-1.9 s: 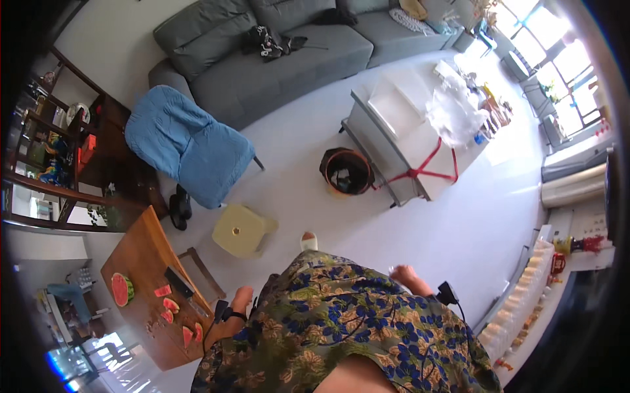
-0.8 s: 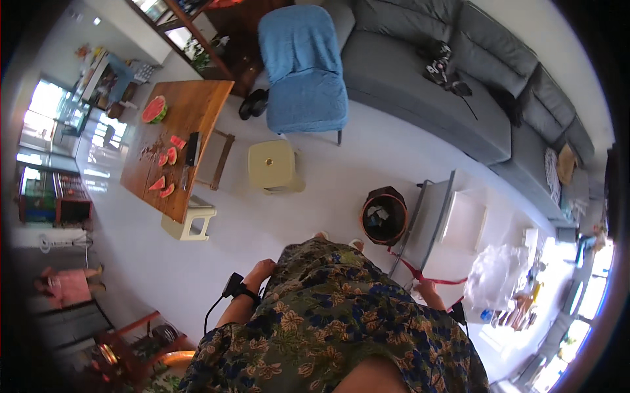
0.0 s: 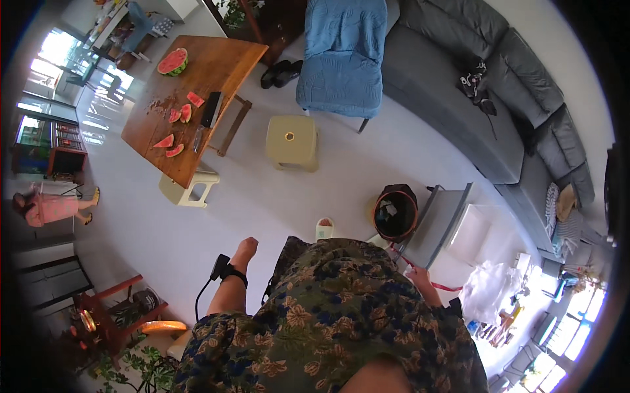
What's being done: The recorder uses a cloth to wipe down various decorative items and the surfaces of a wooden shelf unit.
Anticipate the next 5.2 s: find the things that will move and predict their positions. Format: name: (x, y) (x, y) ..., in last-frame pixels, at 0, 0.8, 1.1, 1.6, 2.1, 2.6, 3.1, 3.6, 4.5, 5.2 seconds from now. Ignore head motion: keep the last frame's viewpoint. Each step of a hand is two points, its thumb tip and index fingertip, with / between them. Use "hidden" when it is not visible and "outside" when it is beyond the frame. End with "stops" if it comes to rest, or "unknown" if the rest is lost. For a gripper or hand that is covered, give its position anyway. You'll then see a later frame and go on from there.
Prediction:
white tissue: (408, 272) (420, 262) (420, 259) (421, 247) (437, 206) (400, 208) (377, 201) (366, 191) (278, 166) (173, 178)
left hand: (256, 246)/(256, 245) (268, 244)/(268, 244) (269, 242)/(270, 243) (268, 256)/(268, 258) (298, 257)/(299, 258) (261, 268)/(264, 269) (259, 282)/(262, 283) (242, 265)/(245, 265) (212, 228)/(214, 229) (168, 174)/(179, 167)
right hand: (405, 274)/(410, 273) (418, 262)/(423, 259) (416, 258)/(421, 255) (418, 246)/(422, 242) (431, 208)/(435, 203) (393, 209)/(400, 203) (370, 203)/(375, 199) (358, 195)/(362, 190) (278, 169)/(279, 167) (174, 186)/(175, 174)

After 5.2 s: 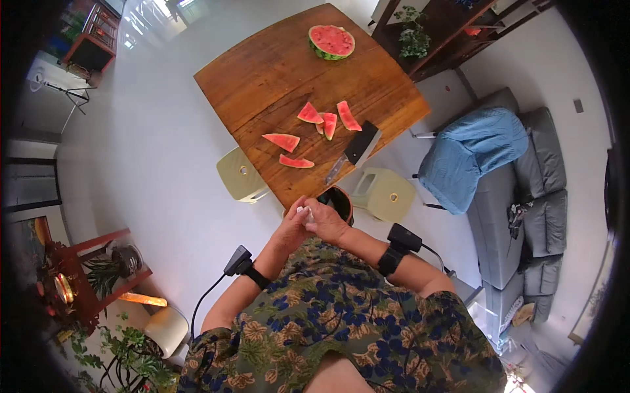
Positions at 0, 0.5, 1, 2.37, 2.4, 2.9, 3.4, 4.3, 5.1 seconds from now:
white tissue: (305, 212) (276, 234) (290, 218) (294, 228) (293, 229) (296, 221) (295, 221) (292, 211) (283, 178)
cleaver: (361, 145) (361, 146) (365, 142) (387, 105) stops
oblong watermelon slice: (348, 116) (348, 116) (348, 116) (340, 120) (340, 123) (338, 183) hidden hidden hidden
tapered watermelon slice with scrap: (328, 125) (328, 125) (328, 125) (328, 125) (328, 125) (328, 125) (322, 121) (321, 167) hidden
left hand: (306, 208)/(314, 200) (271, 226)/(275, 224) (286, 208)/(289, 211) (291, 222)/(295, 219) (291, 222)/(295, 218) (292, 216)/(296, 212) (291, 216)/(294, 212) (289, 208)/(292, 204) (280, 165)/(277, 160)
right hand: (307, 225)/(307, 207) (329, 186)/(333, 172) (337, 179)/(339, 173) (342, 124)/(342, 116) (342, 128)/(343, 119) (340, 194)/(340, 176) (323, 127)/(328, 113) (324, 177)/(326, 165) (321, 183)/(322, 168)

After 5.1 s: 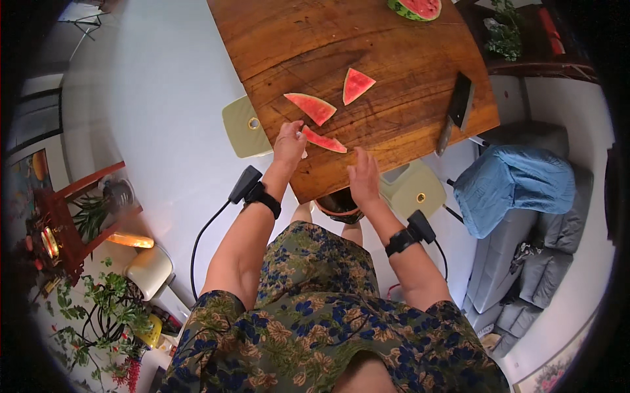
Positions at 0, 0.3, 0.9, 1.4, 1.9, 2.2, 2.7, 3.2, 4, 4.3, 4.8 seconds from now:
white tissue: (302, 150) (312, 165) (302, 156) (294, 148) (296, 118) (301, 133) hidden hidden hidden hidden hidden
thin watermelon slice: (323, 141) (327, 152) (348, 198) hidden hidden hidden hidden hidden hidden hidden hidden
long watermelon wedge: (313, 107) (313, 107) (313, 107) (313, 107) (316, 108) (315, 122) (345, 196) hidden hidden hidden hidden
triangular watermelon slice: (356, 84) (356, 84) (356, 84) (356, 84) (356, 84) (356, 84) (356, 84) (359, 82) (347, 130) (347, 170) (357, 197)
left hand: (301, 133)/(299, 125) (311, 148)/(311, 138) (334, 202)/(329, 188) (291, 132)/(290, 125) (292, 99)/(288, 93) (297, 116)/(292, 111) (329, 198)/(323, 181) (353, 101)/(353, 75) (338, 143)/(337, 124) (344, 180)/(338, 165) (347, 203)/(341, 185)
right hand: (349, 169)/(356, 151) (342, 159)/(343, 150) (362, 200)/(360, 194) (355, 164)/(356, 150) (328, 117)/(335, 107) (330, 131)/(335, 124) (360, 199)/(362, 189) (364, 225)/(364, 220) (367, 228)/(367, 224) (374, 229)/(374, 225) (374, 231)/(374, 226)

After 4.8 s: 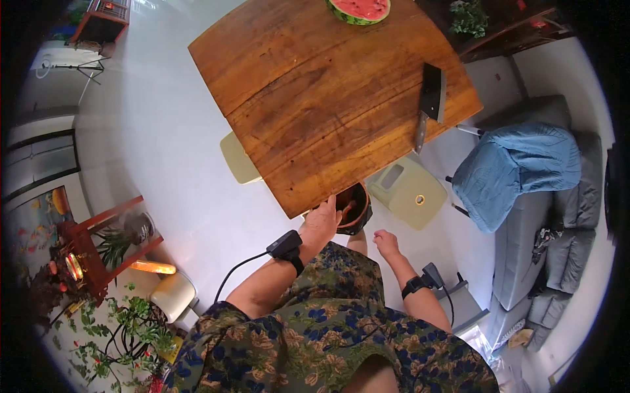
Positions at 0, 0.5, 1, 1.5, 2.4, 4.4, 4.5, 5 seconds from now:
white tissue: hidden (342, 208) (341, 201) (335, 193) (353, 118) (306, 131) (319, 157) (283, 86)
left hand: (337, 214)/(329, 198) (337, 202)/(341, 194) (326, 195)/(333, 189) (320, 198)/(321, 186) (257, 175)/(264, 173) (269, 184)/(277, 184) stops
right hand: (374, 239)/(375, 235) (346, 217)/(347, 202) (361, 192)/(353, 189) (341, 187)/(339, 178) (353, 117)/(349, 112) (307, 131)/(303, 130) (317, 161)/(314, 158) (287, 80)/(283, 80)

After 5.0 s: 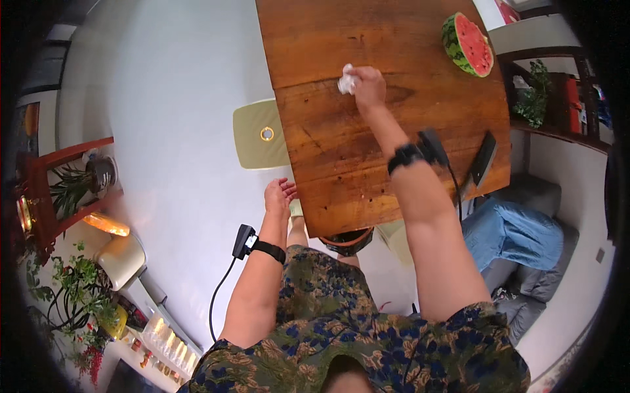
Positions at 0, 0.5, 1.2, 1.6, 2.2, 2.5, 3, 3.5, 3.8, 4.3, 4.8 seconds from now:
white tissue: (346, 81) (346, 196) (300, 160) (345, 211) (344, 194) (345, 222) (364, 179) (357, 195) (352, 237) (365, 190) (358, 189)
left hand: (276, 179)/(285, 178) (281, 195)/(289, 195) (271, 203)/(278, 204) (278, 197)/(285, 198) (279, 197)/(285, 196) (277, 196)/(285, 196) (275, 196)/(283, 197) (276, 197)/(284, 197) (277, 196)/(285, 196) (280, 198)/(287, 198) (280, 200)/(289, 199)
right hand: (354, 76)/(349, 73) (346, 199)/(345, 196) (301, 159)/(298, 157) (347, 216)/(344, 215) (348, 193)/(344, 190) (346, 225)/(344, 220) (371, 172)/(370, 175) (363, 191)/(363, 191) (354, 232)/(356, 232) (375, 187)/(375, 189) (360, 196)/(358, 188)

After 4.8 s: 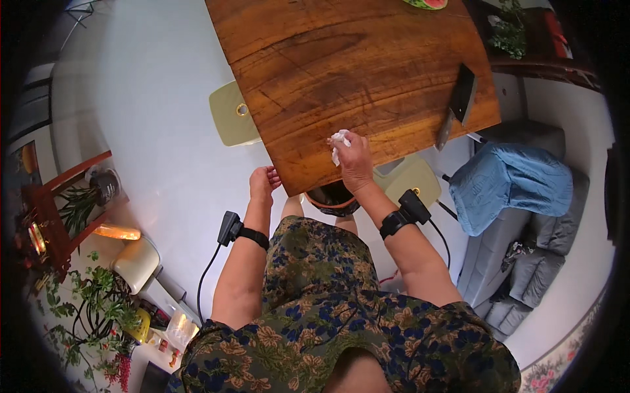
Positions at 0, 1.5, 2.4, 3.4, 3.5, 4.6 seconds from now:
white tissue: (339, 144) (351, 112) (358, 125) (412, 141) (412, 142) (337, 204)
cleaver: (463, 95) (463, 95) (463, 95) (463, 95) (463, 95) (385, 181)
left hand: (267, 168)/(276, 167) (268, 150)/(274, 148) (267, 151)/(269, 144) (325, 126)/(330, 124) (332, 125)/(336, 125) (329, 211)/(325, 204)
right hand: (341, 151)/(338, 144) (354, 113)/(352, 108) (356, 125)/(358, 126) (425, 138)/(425, 142) (420, 138)/(420, 142) (344, 208)/(347, 203)

